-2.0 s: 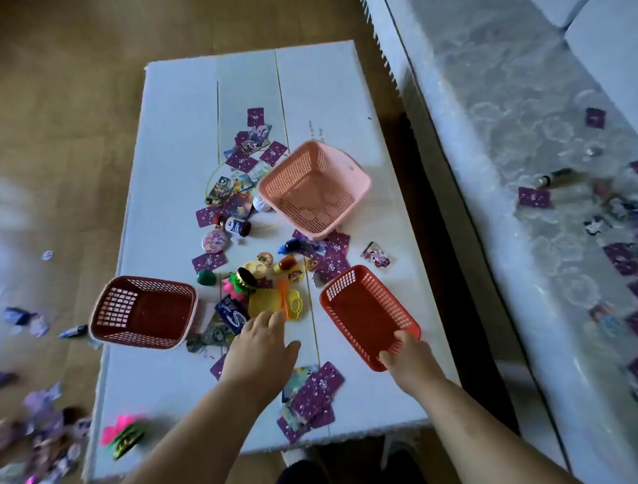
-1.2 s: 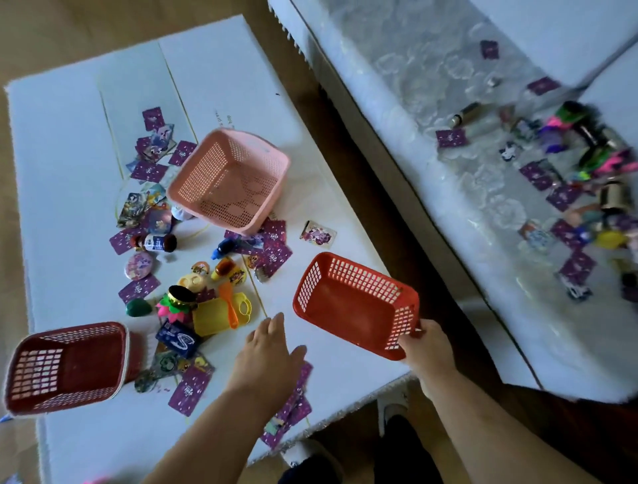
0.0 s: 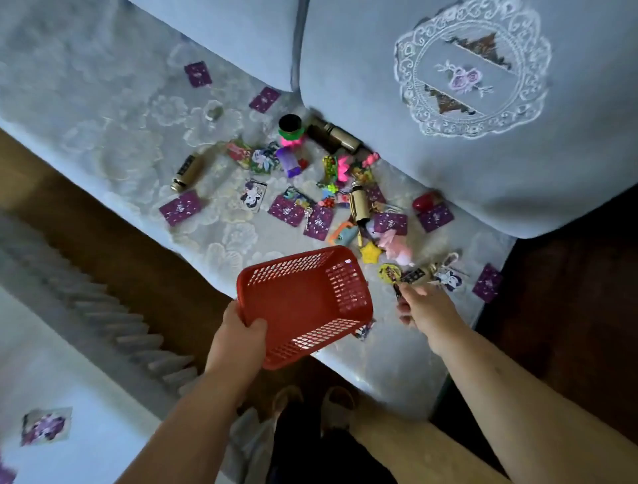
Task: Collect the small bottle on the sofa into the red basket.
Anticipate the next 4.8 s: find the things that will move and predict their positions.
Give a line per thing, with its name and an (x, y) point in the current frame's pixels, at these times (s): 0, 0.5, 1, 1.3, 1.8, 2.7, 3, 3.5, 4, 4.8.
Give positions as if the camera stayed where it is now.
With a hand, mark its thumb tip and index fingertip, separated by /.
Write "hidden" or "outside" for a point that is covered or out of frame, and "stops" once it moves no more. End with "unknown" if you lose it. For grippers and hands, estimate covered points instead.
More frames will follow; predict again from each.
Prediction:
red plastic basket: (304, 304) (330, 239) (326, 195) (304, 194) (280, 193) (227, 146) (224, 155) (225, 146) (233, 145) (221, 156)
gold bottle with gold cap: (417, 274) (421, 276) (385, 197) (333, 195) (308, 180) (255, 129) (251, 136) (254, 131) (259, 127) hidden
gold bottle with gold cap: (360, 204) (360, 204) (358, 199) (356, 196) (354, 191) (260, 134) (255, 141) (251, 135) (262, 129) (244, 141)
dark brown bottle with gold cap: (322, 138) (322, 138) (322, 138) (322, 138) (322, 138) (313, 134) (323, 135) (268, 149) (268, 142) (250, 152)
gold bottle with gold cap: (343, 138) (343, 138) (343, 138) (343, 138) (343, 138) (343, 138) (343, 138) (343, 138) (337, 134) (254, 134)
left hand: (265, 320)/(254, 300) (299, 243)/(289, 218) (297, 193)/(289, 171) (275, 190)/(266, 171) (251, 197)/(233, 173) (204, 151)/(192, 131) (199, 162)/(184, 138) (207, 149)/(189, 129) (213, 151)/(201, 129) (202, 160)/(179, 138)
right hand: (402, 285)/(397, 296) (406, 271)/(428, 263) (383, 193)/(414, 177) (349, 172)/(358, 173) (349, 179)/(371, 165) (316, 137)/(317, 118) (315, 132)/(334, 125) (268, 143)/(275, 126) (322, 143)/(335, 133) (251, 117)/(262, 107)

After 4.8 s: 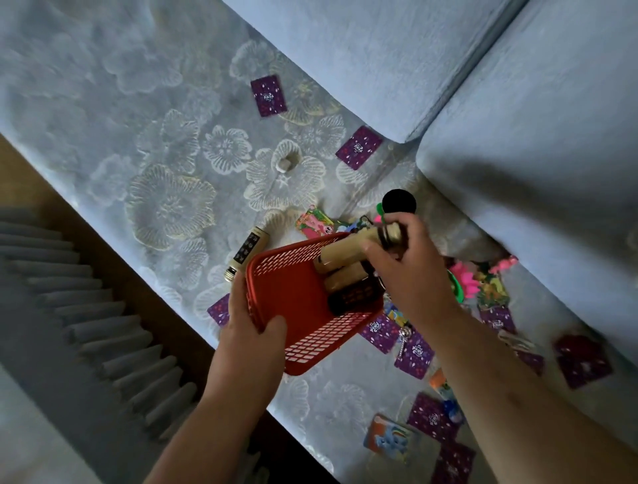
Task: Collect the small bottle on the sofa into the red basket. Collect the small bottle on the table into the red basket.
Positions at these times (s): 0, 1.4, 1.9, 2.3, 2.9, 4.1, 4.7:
red plastic basket: (311, 301) (204, 275) (361, 369) outside outside hidden hidden
gold bottle with gold cap: hidden (228, 215) (405, 314) outside outside hidden hidden
gold bottle with gold cap: (348, 276) (250, 234) (431, 341) outside hidden hidden hidden
dark brown bottle with gold cap: (356, 296) (264, 254) (430, 363) outside hidden hidden outside
gold bottle with gold cap: (357, 247) (227, 236) (407, 337) outside outside hidden hidden
gold bottle with gold cap: (246, 252) (364, 259) (540, 359) outside outside outside outside
left hand: (282, 313)/(248, 261) (172, 306)/(145, 259) (329, 411)/(287, 325) outside outside unknown
right hand: (364, 240)/(380, 215) (357, 261)/(372, 237) (566, 376)/(602, 353) outside outside outside outside

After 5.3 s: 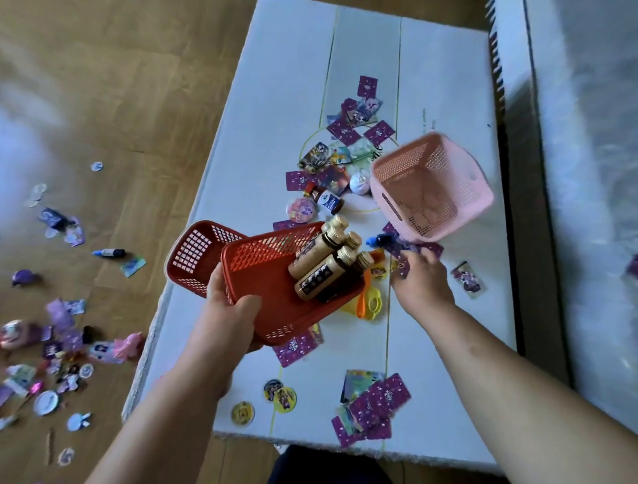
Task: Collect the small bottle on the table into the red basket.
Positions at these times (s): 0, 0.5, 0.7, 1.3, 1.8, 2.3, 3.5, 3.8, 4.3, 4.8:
red plastic basket: (289, 281) (301, 254) (296, 236) (268, 226) (266, 227) (274, 230) (255, 221) (253, 225) (257, 234) (239, 274)
gold bottle with gold cap: (314, 240) (323, 214) (317, 198) (286, 185) (289, 185) (294, 189) (274, 178) (269, 183) (271, 188) (252, 219)
dark brown bottle with gold cap: (344, 279) (353, 245) (346, 226) (312, 216) (311, 216) (319, 219) (301, 208) (298, 211) (303, 218) hidden
gold bottle with gold cap: (316, 253) (325, 225) (319, 210) (287, 198) (288, 199) (295, 202) (277, 192) (273, 196) (274, 202) (251, 244)
gold bottle with gold cap: (324, 273) (334, 243) (327, 225) (296, 214) (296, 215) (302, 218) (286, 207) (282, 210) (284, 218) (271, 257)
amber bottle with yellow cap: (377, 256) (377, 256) (368, 258) (338, 208) (289, 240) (295, 242) (283, 230) (280, 234) (282, 243) (275, 283)
short dark bottle with blue cap: (382, 242) (382, 242) (382, 242) (382, 242) (382, 242) (386, 237) (259, 241) (252, 240) (253, 251) (237, 295)
brown bottle with red cap: (325, 199) (325, 199) (325, 199) (325, 199) (325, 199) (325, 199) (330, 199) (331, 199) (352, 203) (293, 204)
left hand: (257, 300)/(246, 258) (287, 246)/(265, 243) (283, 241)/(272, 224) (248, 237)/(221, 206) (245, 241)/(222, 206) (253, 242)/(230, 211) (236, 237)/(212, 205) (232, 243)/(206, 211) (231, 253)/(201, 219) (213, 299)/(169, 256)
right hand: (395, 272)/(403, 250) (393, 240)/(389, 226) (380, 256)/(368, 246) (331, 204)/(343, 190) (327, 218)/(328, 211) (377, 249)/(370, 240) (331, 215)/(324, 201) (329, 217)/(326, 215) (344, 206)/(360, 171) (286, 211)/(312, 167)

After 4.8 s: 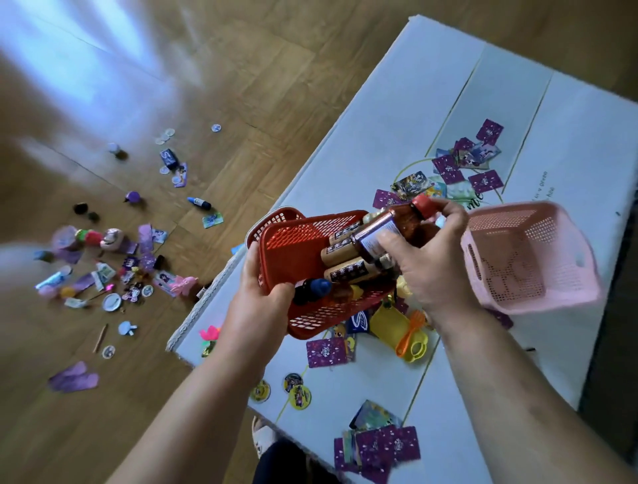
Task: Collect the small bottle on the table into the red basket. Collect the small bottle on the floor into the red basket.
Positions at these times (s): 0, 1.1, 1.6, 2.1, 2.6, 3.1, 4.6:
red plastic basket: (321, 272) outside outside outside outside (13, 213) (109, 208)
gold bottle with gold cap: (341, 250) outside outside outside outside (30, 197) (119, 197)
gold bottle with gold cap: (354, 269) outside outside outside outside (28, 208) (122, 205)
amber bottle with yellow cap: (347, 293) outside outside outside outside (18, 221) (118, 214)
short dark bottle with blue cap: (311, 290) outside outside outside outside outside (93, 211)
brown bottle with red cap: (391, 229) outside outside outside outside (16, 196) (111, 199)
tall dark bottle with blue cap: (199, 204) (199, 204) (199, 204) (199, 204) (199, 204) (199, 204) (147, 182)
left hand: (293, 286)/(270, 234) outside outside outside outside outside (97, 215)/(97, 202)
right hand: (384, 234)/(424, 202) outside/(10, 335) outside outside outside (54, 190)/(74, 200) (140, 176)/(149, 171)

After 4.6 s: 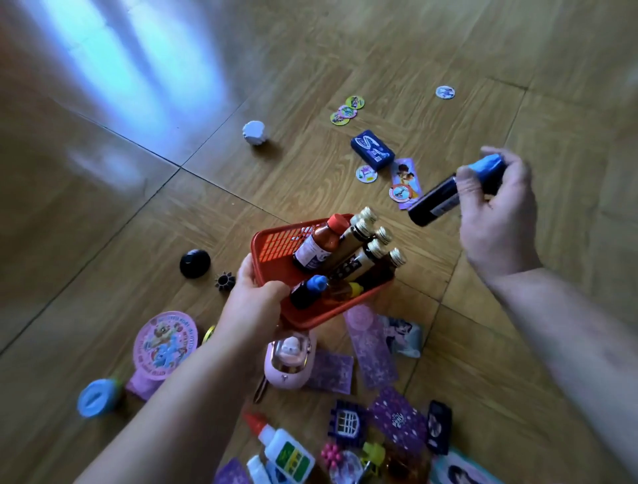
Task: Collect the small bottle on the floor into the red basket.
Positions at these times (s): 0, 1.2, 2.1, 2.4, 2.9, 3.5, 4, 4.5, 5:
red plastic basket: (319, 272) (208, 241) (154, 295) (177, 293) (220, 319) (317, 369) (336, 371) (308, 362) (401, 405)
dark brown bottle with gold cap: (379, 271) (272, 235) (248, 286) (240, 303) (293, 346) (400, 420) (406, 426) (394, 420) (495, 474)
gold bottle with gold cap: (349, 239) hidden hidden (212, 260) (267, 290) (379, 350) (399, 357) (377, 351) (477, 393)
gold bottle with gold cap: (359, 261) (256, 224) (234, 271) (227, 288) (277, 324) (383, 391) (393, 395) (380, 388) (477, 438)
amber bottle with yellow cap: (345, 290) (240, 256) (211, 301) (202, 317) (247, 353) (338, 414) (347, 413) (382, 433) (419, 454)
short dark bottle with blue cap: (309, 290) (201, 254) (155, 317) (163, 308) (203, 340) (295, 387) (309, 382) (295, 374) (377, 416)
brown bottle with red cap: (320, 244) (208, 215) (193, 251) (187, 263) (240, 289) (347, 340) (371, 343) (345, 338) (435, 377)
tall dark bottle with blue cap: (454, 192) (226, 227) (200, 273) (191, 289) (239, 323) (346, 382) (362, 385) (343, 375) (435, 420)
white glue bottle with red cap: (283, 449) (283, 449) (162, 283) (161, 271) (208, 299) (310, 344) (330, 343) (310, 341) (394, 374)
amber bottle with yellow cap: (391, 462) (391, 462) (391, 462) (391, 462) (391, 462) (389, 461) (488, 476) (301, 397) (358, 420)
left hand: (285, 292)/(283, 253) (172, 256)/(182, 236) (130, 304)/(142, 275) (133, 305)/(149, 278) (175, 329)/(184, 307) (271, 371)/(288, 339) (291, 367)/(309, 326) (275, 359)/(287, 321) (355, 393)/(367, 365)
right hand: (463, 170)/(482, 156) (263, 420)/(284, 397) (164, 268)/(183, 253) (235, 349)/(240, 347) outside (409, 451)/(429, 438) (478, 468)/(520, 457) (272, 400)/(303, 374) outside

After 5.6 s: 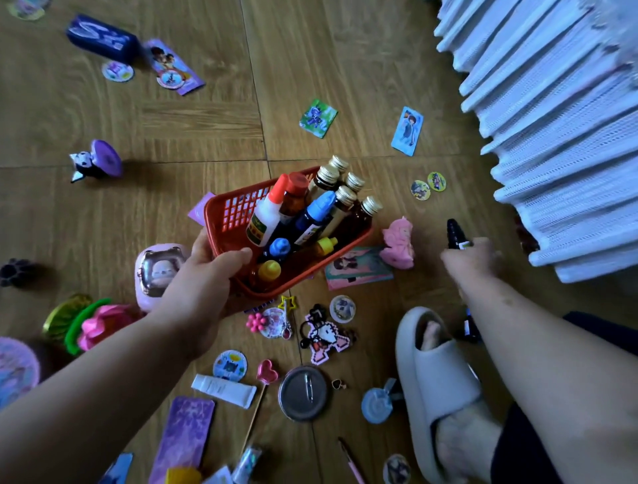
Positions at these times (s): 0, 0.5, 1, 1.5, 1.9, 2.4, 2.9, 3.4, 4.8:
red plastic basket: (284, 233) (313, 239) (209, 224) (82, 258) (73, 317) (102, 292) (86, 299) outside outside
dark brown bottle with gold cap: (354, 222) (392, 235) (294, 207) (180, 226) (188, 240) (198, 257) (182, 267) hidden outside
gold bottle with gold cap: (321, 184) (360, 192) (249, 161) (109, 181) (118, 197) (129, 216) (112, 226) hidden outside
gold bottle with gold cap: (337, 209) (374, 222) (273, 193) (150, 212) (159, 229) (169, 250) (151, 256) hidden outside
amber bottle with yellow cap: (313, 250) (348, 261) (249, 243) (138, 273) (144, 288) (152, 308) (136, 316) (37, 361) outside
short dark bottle with blue cap: (275, 251) (307, 259) (198, 249) (73, 286) (93, 316) (90, 320) (74, 328) outside outside
brown bottle with red cap: (293, 198) (330, 204) (215, 179) (73, 199) (81, 215) (91, 235) (74, 241) hidden outside
tall dark bottle with blue cap: (310, 220) (345, 229) (240, 208) (112, 234) (121, 250) (133, 270) (115, 275) outside outside
white glue bottle with red cap: (266, 213) (302, 219) (182, 204) (38, 239) (49, 246) (62, 256) (40, 266) outside outside
amber bottle with yellow cap: (266, 272) (297, 279) (185, 277) (61, 321) (74, 359) (74, 361) (56, 368) outside outside
black bottle with black cap: (459, 240) (486, 304) (355, 200) (277, 183) outside (66, 295) (46, 303) outside outside
short dark bottle with blue cap: (470, 327) (476, 331) (339, 216) (295, 299) (295, 299) (295, 299) (248, 205) hidden outside
left hand: (251, 249)/(247, 224) (279, 255)/(277, 230) (161, 250)/(151, 217) (18, 300)/outside (32, 334)/outside (34, 341)/(14, 290) (8, 335)/outside outside outside
right hand: (446, 256)/(462, 247) (455, 322)/(472, 317) (324, 216)/(339, 201) (264, 147)/(265, 169) outside (276, 251)/(289, 242) (255, 177)/(279, 157) outside outside

